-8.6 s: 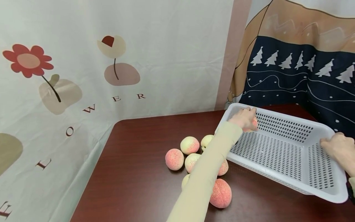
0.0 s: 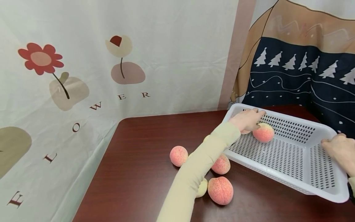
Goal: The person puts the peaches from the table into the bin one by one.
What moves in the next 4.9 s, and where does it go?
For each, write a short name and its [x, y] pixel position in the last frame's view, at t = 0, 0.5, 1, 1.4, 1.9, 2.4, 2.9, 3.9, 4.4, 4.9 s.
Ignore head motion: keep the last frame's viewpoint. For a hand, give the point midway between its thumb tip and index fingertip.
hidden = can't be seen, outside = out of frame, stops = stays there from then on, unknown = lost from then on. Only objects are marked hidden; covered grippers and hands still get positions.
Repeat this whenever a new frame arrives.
pink and yellow peach: [179, 156] [179, 156] [179, 156] [179, 156] [180, 157] [180, 156] [180, 153] [200, 135] [223, 128] [245, 128]
left hand: [260, 121] [243, 118] [216, 124] [195, 137] [182, 148] [181, 151] [181, 148] [201, 130] [223, 123] [249, 121]

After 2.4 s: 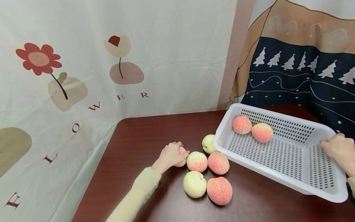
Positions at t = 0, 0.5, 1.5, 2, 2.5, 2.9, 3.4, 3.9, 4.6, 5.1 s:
pink and yellow peach: [179, 157] [179, 154] [199, 135] [221, 128] [243, 128] [258, 126] [273, 128] [283, 133] [288, 138] [288, 140]
left hand: [180, 151] [180, 148] [200, 130] [221, 123] [248, 121] [264, 122] [279, 124] [293, 132] [298, 141] [296, 144]

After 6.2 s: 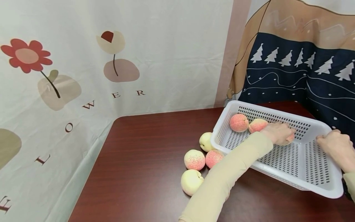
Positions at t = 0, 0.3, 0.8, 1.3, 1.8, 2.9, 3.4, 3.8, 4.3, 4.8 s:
speckled yellow-pink peach: [195, 160] [195, 160] [195, 160] [195, 160] [195, 160] [197, 161] [197, 160] [196, 156] [205, 145] [228, 131]
left hand: [291, 136] [292, 134] [287, 128] [271, 123] [236, 131] [201, 158] [201, 161] [200, 154] [209, 143] [231, 131]

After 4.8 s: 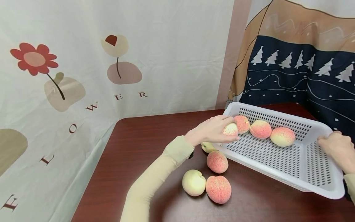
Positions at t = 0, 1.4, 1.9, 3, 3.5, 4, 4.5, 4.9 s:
speckled yellow-pink peach: [229, 131] [234, 144] [237, 146] stops
left hand: [232, 132] [238, 145] [237, 142] [211, 164] [202, 183] [200, 192] [199, 189] [200, 184]

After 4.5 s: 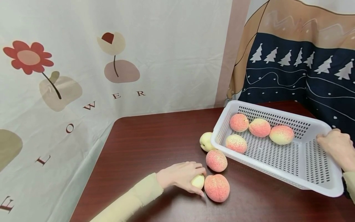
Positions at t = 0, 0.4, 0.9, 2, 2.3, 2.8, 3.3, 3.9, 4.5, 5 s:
pale yellow peach with pink blush: [194, 181] [195, 177] [203, 167] [252, 147] [262, 145] [266, 146] [259, 153] stops
left hand: [198, 188] [199, 183] [206, 171] [257, 153] [268, 150] [273, 152] [266, 154] [264, 149] [253, 152] [239, 169]

